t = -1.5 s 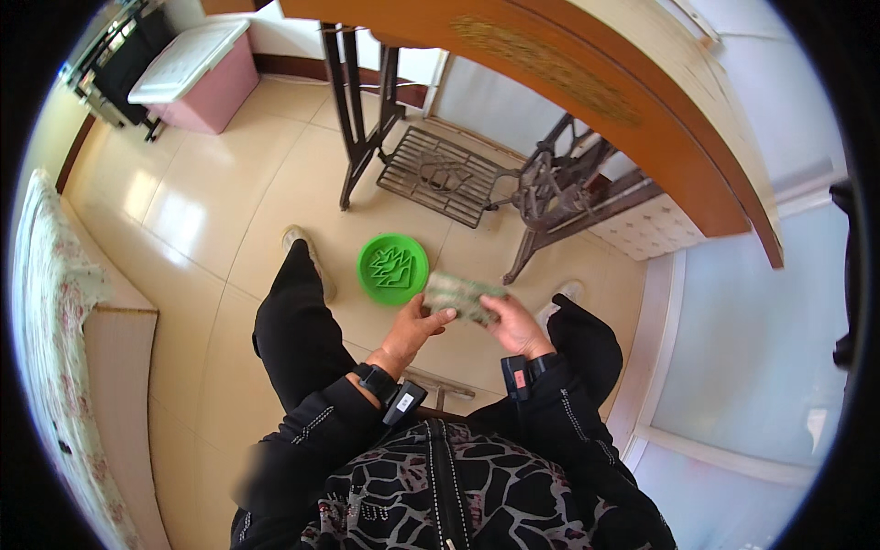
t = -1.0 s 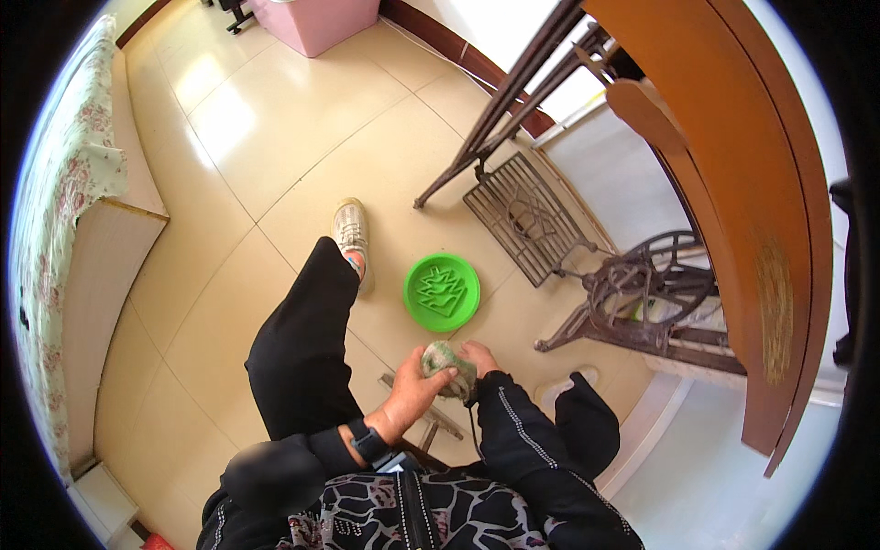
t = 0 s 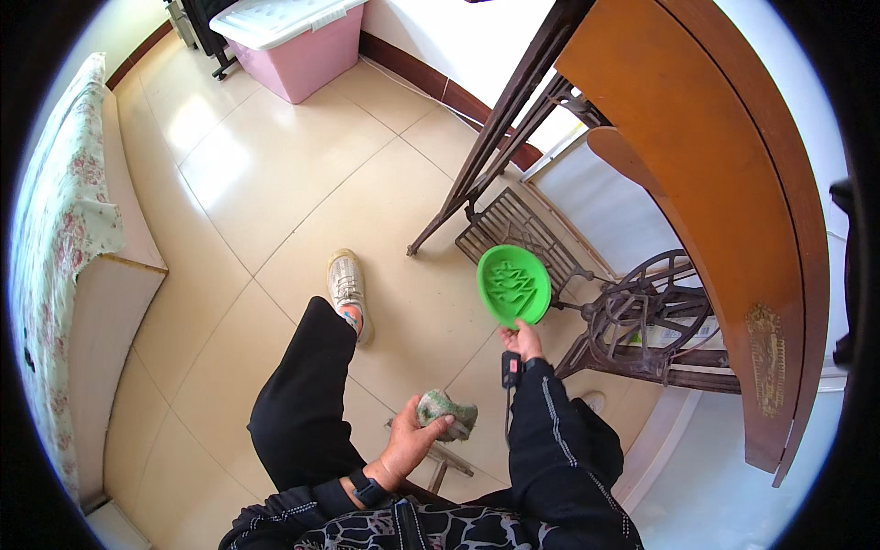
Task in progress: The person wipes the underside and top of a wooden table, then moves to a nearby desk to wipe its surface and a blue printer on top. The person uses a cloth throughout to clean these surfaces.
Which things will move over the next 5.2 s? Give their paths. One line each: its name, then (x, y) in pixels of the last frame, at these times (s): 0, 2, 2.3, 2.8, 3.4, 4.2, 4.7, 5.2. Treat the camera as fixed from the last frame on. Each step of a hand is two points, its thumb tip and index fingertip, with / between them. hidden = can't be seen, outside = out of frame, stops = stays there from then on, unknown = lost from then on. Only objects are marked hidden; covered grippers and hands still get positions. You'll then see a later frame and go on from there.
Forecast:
grey-green cleaning cloth: (448, 414) (613, 499) (607, 488) (578, 474) (595, 490) (801, 392) (797, 428) (766, 430)
green plastic basin: (513, 286) hidden (531, 276) (531, 276) (531, 276) (531, 276) hidden hidden
left hand: (450, 419)/(442, 399) (614, 449)/(638, 419) (584, 495)/(575, 416) (553, 474)/(556, 456) (579, 491)/(584, 473) (484, 436)/(483, 423) (467, 466)/(466, 456) (358, 416)/(350, 410)
right hand: (515, 318)/(508, 319) (637, 531)/(656, 492) (646, 495)/(674, 455) (592, 483)/(606, 472) (609, 489)/(623, 464) (793, 417)/(810, 383) (792, 439)/(796, 410) (759, 447)/(774, 427)

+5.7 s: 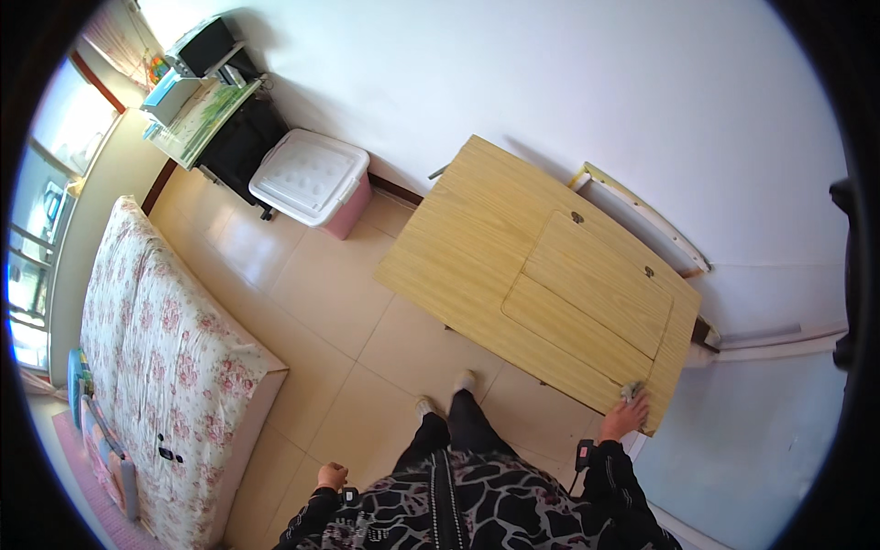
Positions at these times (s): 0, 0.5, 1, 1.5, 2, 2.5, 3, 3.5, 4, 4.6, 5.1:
grey-green cleaning cloth: (633, 393) (610, 374) (430, 261) (483, 168) (419, 277) (456, 210) (460, 182) (391, 362) (377, 479) (368, 506) (371, 515)
left hand: (346, 466)/(345, 468) (343, 408)/(341, 407) (295, 339)/(294, 339) (273, 353)/(273, 354) (285, 338)/(284, 338) (283, 336)/(283, 335) (262, 320)/(263, 321) (293, 269)/(294, 270) (348, 265)/(351, 264) (471, 303)/(481, 296) (489, 305)/(495, 296)
right hand: (624, 401)/(643, 392) (598, 379)/(617, 367) (418, 282)/(420, 250) (474, 179)/(482, 159) (408, 294)/(410, 262) (450, 224)/(453, 198) (452, 193)/(452, 180) (396, 369)/(403, 358) (384, 489)/(378, 483) (378, 515)/(373, 509) (378, 520)/(369, 517)

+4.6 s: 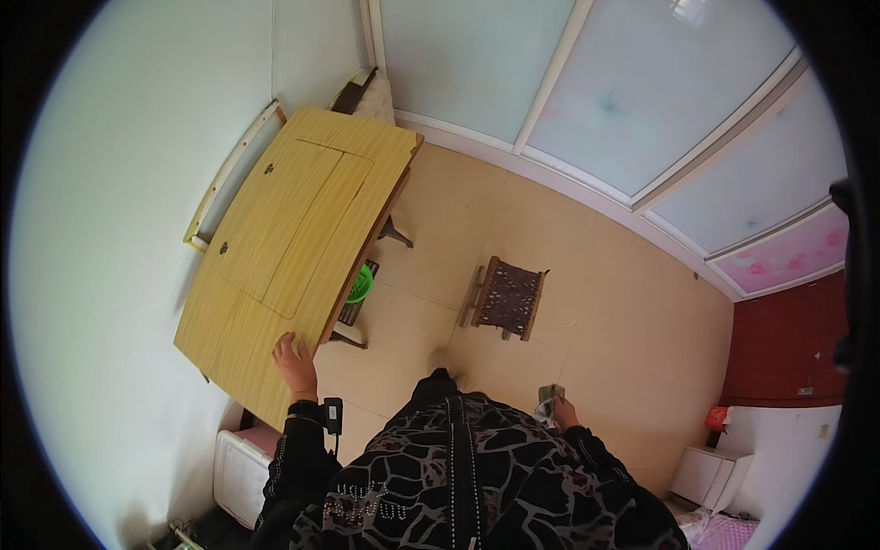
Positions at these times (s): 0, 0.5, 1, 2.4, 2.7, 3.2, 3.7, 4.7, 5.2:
grey-green cleaning cloth: (549, 403) (560, 397) (562, 384) (577, 331) (465, 290) (307, 325) (297, 319) (246, 497) outside
left hand: (300, 345)/(292, 336) (301, 328)/(293, 323) (301, 329)/(293, 324) (394, 447)/(389, 453) (377, 452)/(372, 453) (398, 510)/(397, 512) (417, 508)/(417, 511) outside outside
right hand: (555, 393)/(553, 397) (564, 391)/(565, 398) (568, 374)/(566, 381) (585, 328)/(577, 325) (471, 291)/(460, 278) (303, 307)/(295, 282) (304, 338)/(292, 303) (236, 492)/(242, 494) outside

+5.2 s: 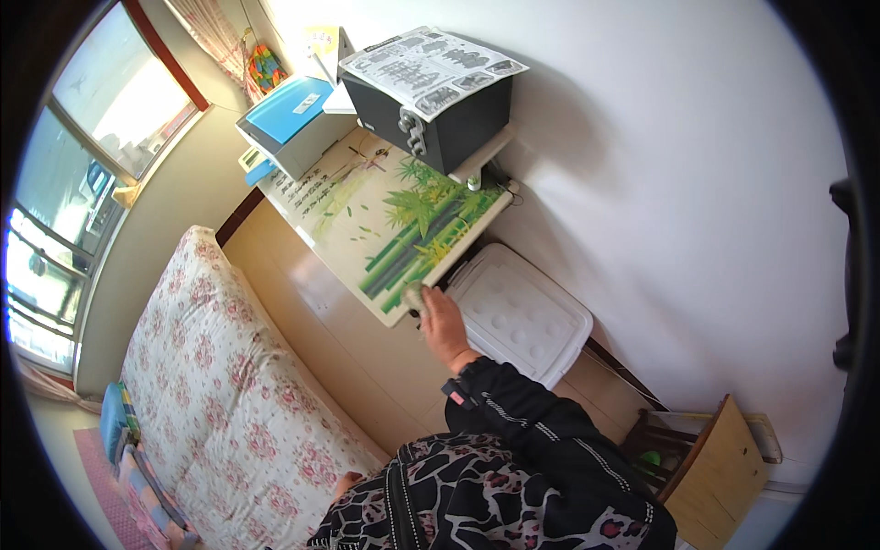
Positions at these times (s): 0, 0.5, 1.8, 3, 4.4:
grey-green cleaning cloth: (415, 298) (399, 294) (421, 263) (425, 280) (340, 241)
left hand: (364, 474)/(359, 474) (344, 418)/(341, 416) (372, 267)/(375, 259) (419, 305)/(436, 289) (345, 258)/(348, 234)
right hand: (426, 317)/(427, 292) (407, 314)/(403, 287) (414, 289)/(428, 268) (659, 479)/(689, 469) (402, 308)/(422, 289)

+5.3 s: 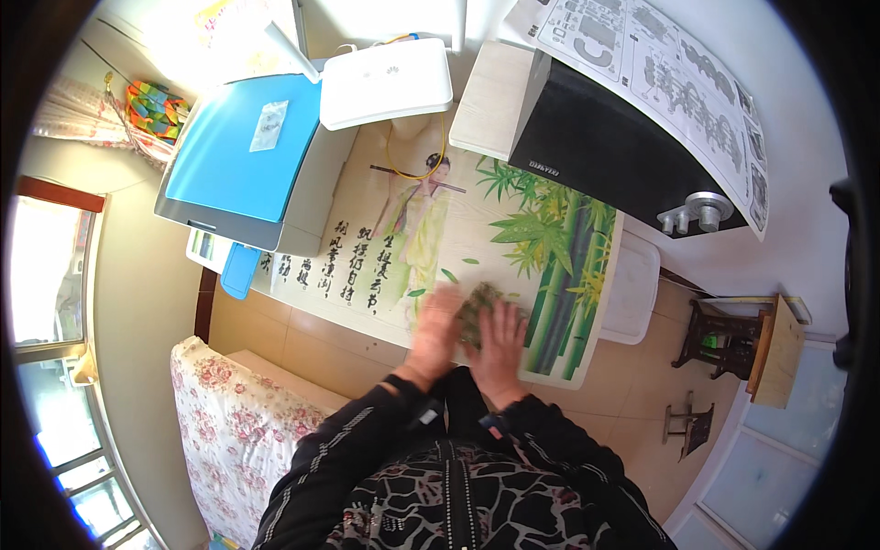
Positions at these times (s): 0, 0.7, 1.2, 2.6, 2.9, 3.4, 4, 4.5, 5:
grey-green cleaning cloth: (480, 312) (485, 196) (525, 186) (455, 133) (458, 170) (377, 190) (358, 204) (386, 186) (437, 163)
left hand: (457, 327)/(455, 295) (378, 317)/(363, 292) (379, 318)/(366, 293) unknown
right hand: (470, 342)/(492, 309) (476, 216)/(481, 188) (509, 193)/(529, 173) (457, 139)/(457, 120) (466, 186)/(460, 160) (384, 209)/(380, 181) (361, 224)/(356, 199) (391, 201)/(389, 176) (428, 183)/(438, 157)

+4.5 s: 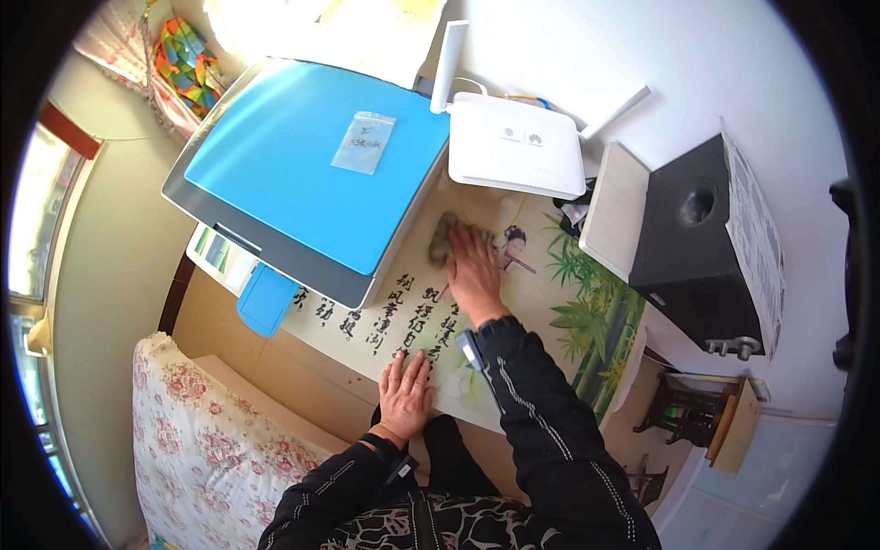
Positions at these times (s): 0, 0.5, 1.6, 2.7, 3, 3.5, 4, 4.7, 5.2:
grey-green cleaning cloth: (450, 241) (502, 229) (518, 228) (368, 347) (450, 368) (558, 402) (577, 411) (587, 384) (586, 398)
left hand: (428, 392)/(427, 361) (428, 392)/(427, 363) (425, 393)/(425, 365) (364, 405)/(364, 398) (370, 397)/(373, 392) (382, 392)/(385, 389) (410, 392)/(414, 388) (450, 382)/(448, 374) (452, 363)/(448, 357)
right hand: (451, 259)/(454, 231) (489, 247)/(504, 223) (513, 241)/(523, 214) (372, 369)/(360, 339) (444, 391)/(446, 360) (536, 412)/(561, 401) (563, 416)/(585, 407) (565, 393)/(585, 379) (572, 408)/(592, 395)

